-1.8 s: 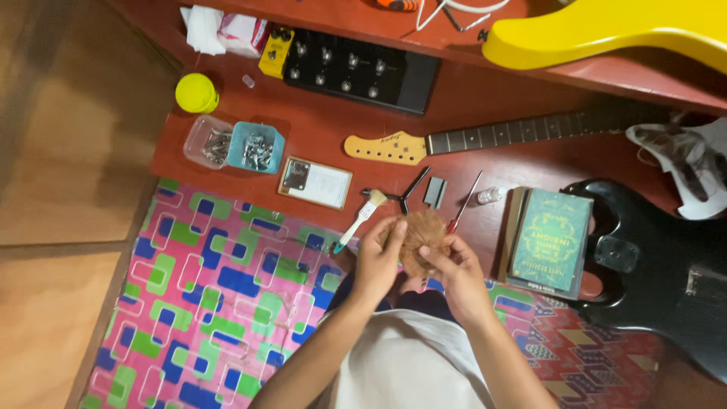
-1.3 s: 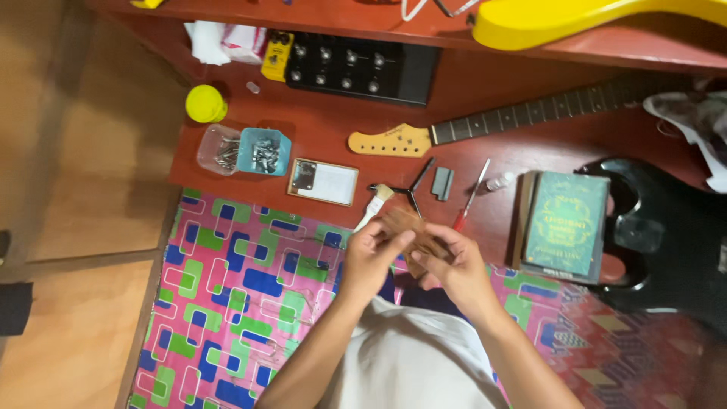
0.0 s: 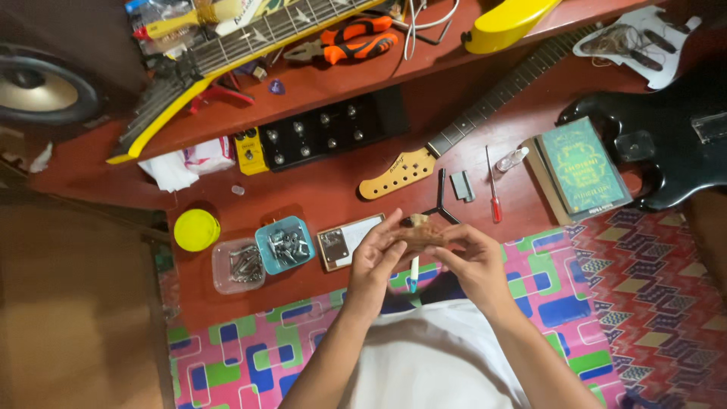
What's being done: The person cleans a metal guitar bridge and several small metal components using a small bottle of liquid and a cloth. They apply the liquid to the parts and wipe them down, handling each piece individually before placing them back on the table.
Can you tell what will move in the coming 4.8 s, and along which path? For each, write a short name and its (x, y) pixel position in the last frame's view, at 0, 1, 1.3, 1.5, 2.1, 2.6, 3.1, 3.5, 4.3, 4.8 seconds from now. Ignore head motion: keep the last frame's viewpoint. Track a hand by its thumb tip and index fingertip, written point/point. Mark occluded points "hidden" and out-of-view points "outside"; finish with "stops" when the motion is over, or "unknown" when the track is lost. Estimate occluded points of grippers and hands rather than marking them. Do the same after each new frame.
brown cloth: (418, 236) (397, 242) (427, 236) (447, 251) (481, 237) (522, 184) (509, 209) (504, 204) (516, 196) (490, 192)
metal guitar bridge: hidden (382, 233) (411, 224) (438, 226) (471, 223) (517, 212) (474, 203) (479, 206) (479, 214) (489, 218)
left hand: (404, 243)/(401, 211) (415, 252)/(412, 217) (415, 222)/(432, 201) (431, 218)/(450, 202) (467, 200)/(474, 189) (518, 224)/(510, 206) (487, 215)/(464, 189) (487, 208)/(479, 198) (477, 214)/(467, 203) (489, 214)/(485, 201)
right hand: (429, 250)/(437, 244) (419, 258)/(414, 235) (422, 251)/(431, 227) (452, 240)/(452, 229) (474, 226)/(475, 213) (539, 180)/(530, 166) (520, 223)/(516, 184) (503, 216)/(498, 211) (513, 212)/(522, 162) (509, 224)/(497, 184)

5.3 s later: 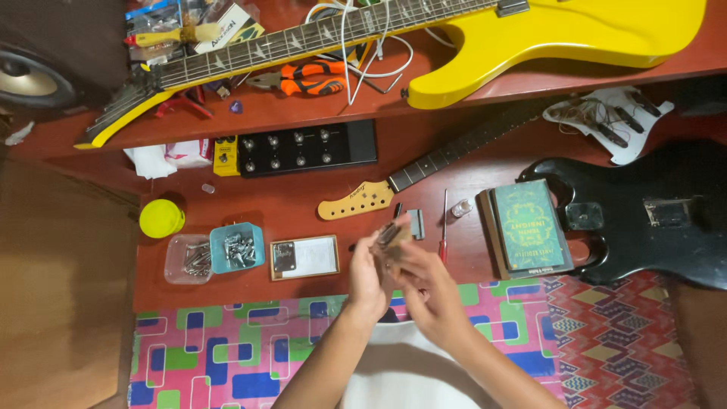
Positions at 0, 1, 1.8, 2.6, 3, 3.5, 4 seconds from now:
brown cloth: (396, 250) (370, 247) (435, 212) (356, 252) (348, 275) (356, 268) (409, 215)
metal guitar bridge: (390, 237) (383, 263) (394, 224) (331, 237) (345, 255) (340, 247) hidden
left hand: (377, 233)/(406, 218) (401, 237)/(395, 280) (368, 218)/(386, 216) (334, 233)/(343, 223) (343, 267)/(360, 249) (315, 243)/(364, 223) (377, 219)/(388, 209)
right hand: (402, 281)/(402, 248) (392, 254)/(392, 235) (416, 224)/(435, 201) (362, 264)/(344, 238) (353, 297)/(357, 264) (338, 318)/(333, 288) (384, 274)/(397, 236)

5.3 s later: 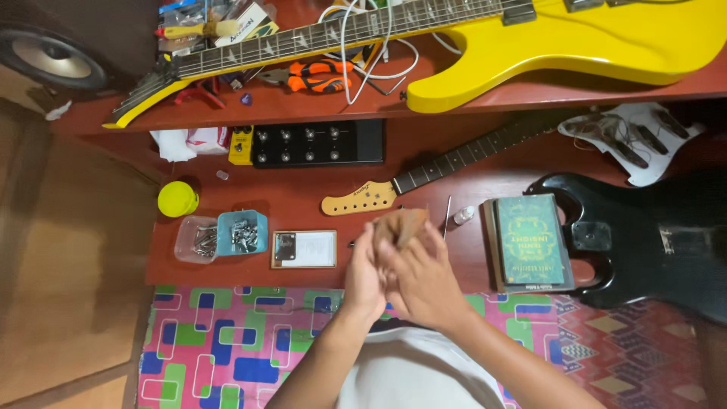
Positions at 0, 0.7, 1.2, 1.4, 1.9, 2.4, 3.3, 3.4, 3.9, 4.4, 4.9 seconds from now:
brown cloth: (403, 225) (386, 234) (402, 248) (388, 233) (392, 254) (399, 269) (424, 263) (416, 262) (388, 229) (380, 241) (380, 241)
metal guitar bridge: hidden (362, 237) (383, 238) (386, 242) (393, 249) (398, 255) (374, 223) stops
white paintbrush with teal tip: (352, 275) (352, 275) (352, 275) (352, 275) (352, 275) (352, 275) (352, 275) (352, 275) (355, 269) (365, 259) (346, 237)
left hand: (376, 224)/(390, 217) (356, 209)/(382, 214) (359, 209)/(379, 199) (350, 209)/(375, 191) (369, 228)/(393, 219) (389, 234)/(395, 233) (372, 224)/(359, 217) (371, 223)/(360, 214) (302, 260)/(290, 246) (303, 255)/(293, 242) (301, 252)/(287, 232)
right hand: (389, 280)/(379, 238) (358, 275)/(367, 237) (377, 259)/(395, 232) (378, 285)/(370, 254) (391, 295)/(380, 271) (406, 256)/(406, 245) (420, 265)/(428, 251) (410, 260)/(415, 248) (357, 265)/(365, 228) (351, 273)/(361, 246) (354, 243)/(358, 227)

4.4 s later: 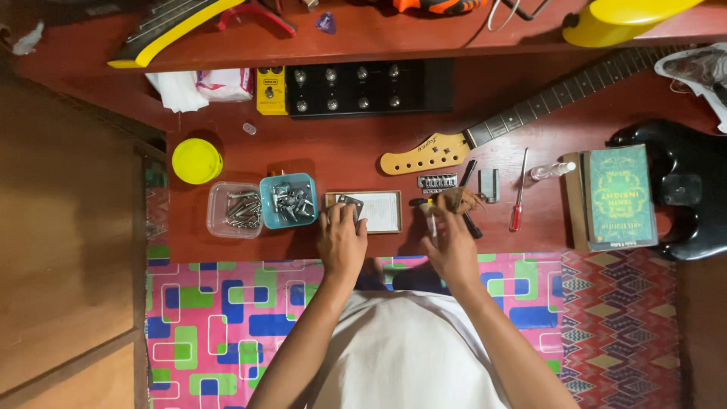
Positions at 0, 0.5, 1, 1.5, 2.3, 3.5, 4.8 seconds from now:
square metal neck plate: (349, 207) (352, 206) (354, 207) (356, 206) (356, 207) (350, 206) (583, 180)
small clear spray bottle: (551, 172) (551, 172) (551, 172) (551, 172) (560, 171) (370, 205) (607, 190)
white paintbrush with teal tip: (432, 224) (410, 199) stops
left hand: (364, 223)/(353, 209) (358, 219)/(343, 197) (357, 220)/(338, 194) (371, 218)/(335, 191) (370, 218)/(343, 191) (345, 219)/(338, 195) (560, 161)/(571, 135)
right hand: (423, 242)/(434, 211) (435, 209)/(443, 193) (464, 223)/(469, 210) (559, 191)/(596, 168) (561, 176)/(564, 162) (359, 211)/(368, 203) (610, 214)/(617, 166)

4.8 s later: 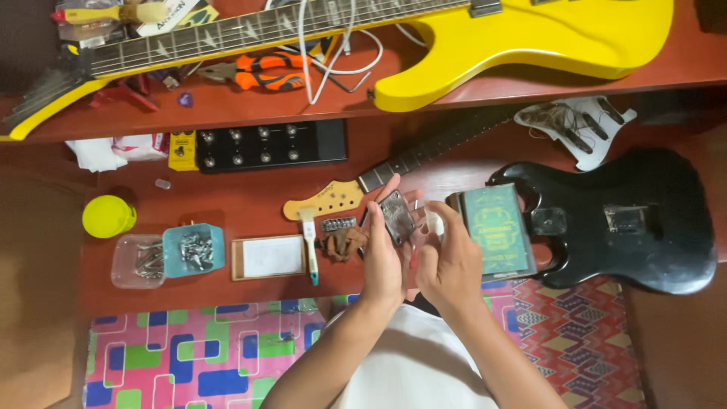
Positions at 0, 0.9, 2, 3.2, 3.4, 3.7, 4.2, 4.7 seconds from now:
square metal neck plate: (396, 217) (441, 227) (326, 262) (263, 256) (270, 252) (305, 244) (336, 247) (358, 256)
small clear spray bottle: (431, 225) (465, 231) (443, 197) (437, 198) stops
white paintbrush with teal tip: (310, 243) (310, 243) (310, 243) (311, 237) (326, 238) (329, 247) (336, 273) (365, 277)
left hand: (370, 203)/(392, 179) (421, 213)/(435, 192) (308, 249)/(330, 233) (244, 245)/(269, 229) (253, 240)/(278, 225) (291, 227)/(314, 215) (323, 231)/(348, 218) (354, 237)/(360, 224)
right hand: (433, 246)/(430, 204) (476, 246)/(459, 212) (434, 203)/(448, 182) (321, 270)/(322, 243) (329, 263)/(337, 243) (351, 282)/(351, 271) (370, 300)/(351, 275) (398, 293)/(383, 284)

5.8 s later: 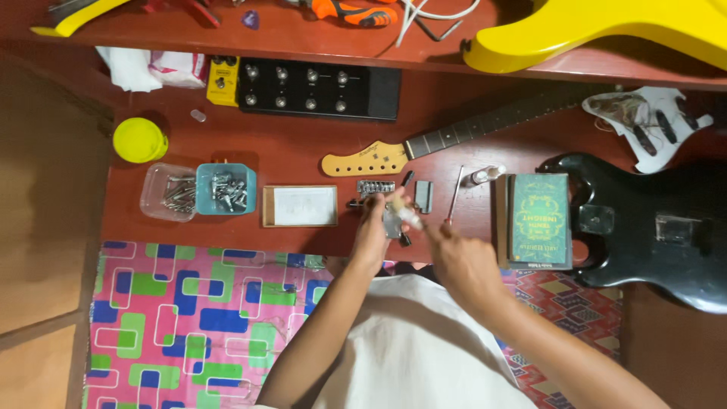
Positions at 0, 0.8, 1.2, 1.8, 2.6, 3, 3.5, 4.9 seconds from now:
brown cloth: (388, 204) (388, 204) (388, 204) (388, 204) (391, 183) (352, 193) (397, 189) (427, 237)
square metal neck plate: (392, 222) (369, 213) (365, 217) (337, 235) (349, 219) (363, 215) (383, 209) (438, 220)
white paintbrush with teal tip: (412, 218) (396, 219) (390, 219) (430, 189) (422, 188) stops
left hand: (378, 194)/(400, 188) (361, 178)/(379, 194) (376, 184)/(401, 192) (321, 209)/(339, 214) (330, 197)/(348, 190) (328, 178)/(363, 180) (376, 193)/(381, 172) (426, 222)/(423, 211)
right hand: (440, 252)/(429, 236) (421, 249)/(417, 239) (416, 250)/(406, 233) (442, 201)/(448, 199) (390, 199)/(401, 181) (347, 245)/(337, 216) (401, 223)/(400, 208) (439, 215)/(446, 199)

